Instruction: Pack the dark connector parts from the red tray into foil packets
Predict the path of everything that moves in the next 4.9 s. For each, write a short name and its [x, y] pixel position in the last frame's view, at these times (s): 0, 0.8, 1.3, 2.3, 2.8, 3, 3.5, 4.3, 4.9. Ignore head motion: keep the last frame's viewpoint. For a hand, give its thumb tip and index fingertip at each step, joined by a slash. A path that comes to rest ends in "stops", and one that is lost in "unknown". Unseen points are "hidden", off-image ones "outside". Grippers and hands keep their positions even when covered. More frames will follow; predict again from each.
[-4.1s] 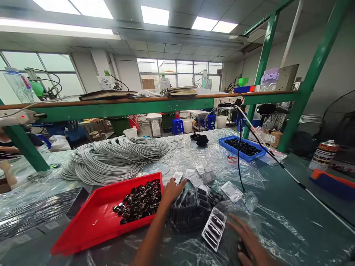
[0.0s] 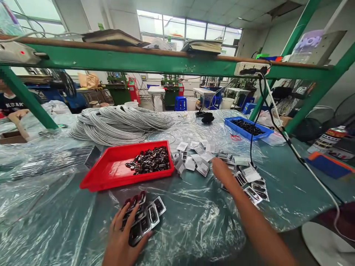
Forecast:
batch of foil packets: [225, 170] [198, 177] stops
wooden stick: hidden [169, 233] [182, 178] [177, 216] [173, 242] [204, 188] [187, 180] [154, 190] [158, 190]
foil packet with white label: hidden hidden hidden hidden [135, 234] [150, 227] [159, 221] [150, 225] [150, 225]
foil packet with white label: hidden hidden [131, 227] [85, 233] stops
left hand: [145, 228]/[137, 206] [125, 233]/[132, 214] [119, 223]/[125, 229] [184, 227]/[186, 220] [129, 249]/[129, 233] [148, 241]/[146, 226] [155, 240]/[151, 214] [151, 233]/[142, 219] [152, 233]/[145, 217]
right hand: [214, 165]/[211, 163] [182, 221]/[171, 218] [186, 186]/[182, 184] [211, 174]/[211, 173] [190, 235]/[182, 219] [200, 193]/[196, 192] [176, 190]/[182, 202] [136, 215]/[137, 213] [145, 218]/[145, 216]

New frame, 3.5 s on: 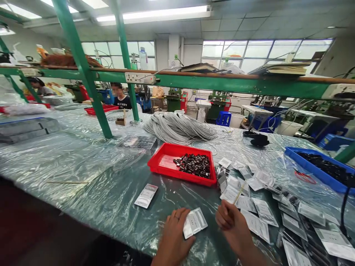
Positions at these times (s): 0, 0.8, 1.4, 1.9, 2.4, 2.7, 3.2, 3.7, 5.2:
wooden stick: [238, 197] [199, 190] [204, 191] [202, 187] [201, 184] [201, 187] [198, 190] [204, 187] [210, 201]
foil packet with white label: [194, 222] [183, 221] [184, 223] [187, 222] [188, 221] [186, 222] [185, 224] [187, 221] [172, 197]
left hand: [189, 238]/[190, 211] [187, 228]/[183, 211] [188, 228]/[185, 210] [190, 227]/[188, 213] [190, 228]/[187, 211] [190, 228]/[187, 213] [190, 227]/[186, 214] [191, 227]/[187, 214] [142, 206]/[141, 197]
right hand: [224, 200]/[227, 216] [182, 203]/[183, 202] [189, 210]/[190, 209] [187, 201]/[189, 199] [186, 198]/[188, 196] [186, 202]/[188, 201] [183, 202]/[185, 203] [193, 207]/[195, 205] [197, 202]/[196, 205]

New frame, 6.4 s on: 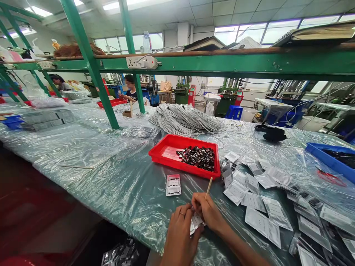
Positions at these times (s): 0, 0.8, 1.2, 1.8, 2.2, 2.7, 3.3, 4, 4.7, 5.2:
wooden stick: [209, 188] [216, 180] [212, 183] [209, 185] [207, 186] [204, 188] hidden hidden hidden hidden
foil packet with white label: [196, 222] [194, 218] [192, 221] [191, 220] [187, 222] [188, 222] [190, 216] [189, 162] [184, 146] [186, 149]
left hand: [198, 226]/[198, 212] [194, 228]/[190, 204] [194, 227]/[191, 211] [192, 225]/[192, 210] [191, 230]/[187, 211] [190, 227]/[185, 214] [188, 230]/[185, 210] [180, 157]/[184, 162] [185, 147]/[184, 153] [181, 146]/[180, 154]
right hand: [194, 192]/[196, 207] [197, 183]/[198, 196] [193, 185]/[193, 198] unknown

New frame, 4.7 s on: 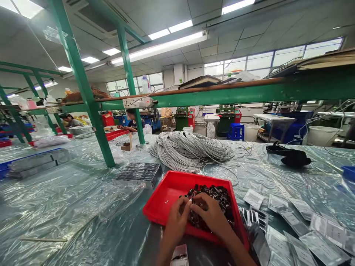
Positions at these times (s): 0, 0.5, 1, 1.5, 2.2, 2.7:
foil packet with white label: [190, 204] [194, 208] [197, 202] [192, 202] [192, 205] [189, 198]
left hand: [192, 201]/[192, 209] [187, 198]/[187, 209] [192, 202]/[194, 207] [192, 205]/[195, 200] [191, 205]/[194, 205] [192, 208]/[189, 214]
right hand: [192, 203]/[192, 201] [212, 195]/[210, 201] [198, 193]/[196, 198] [194, 196]/[193, 201] [194, 197]/[190, 204] [189, 204]/[189, 200]

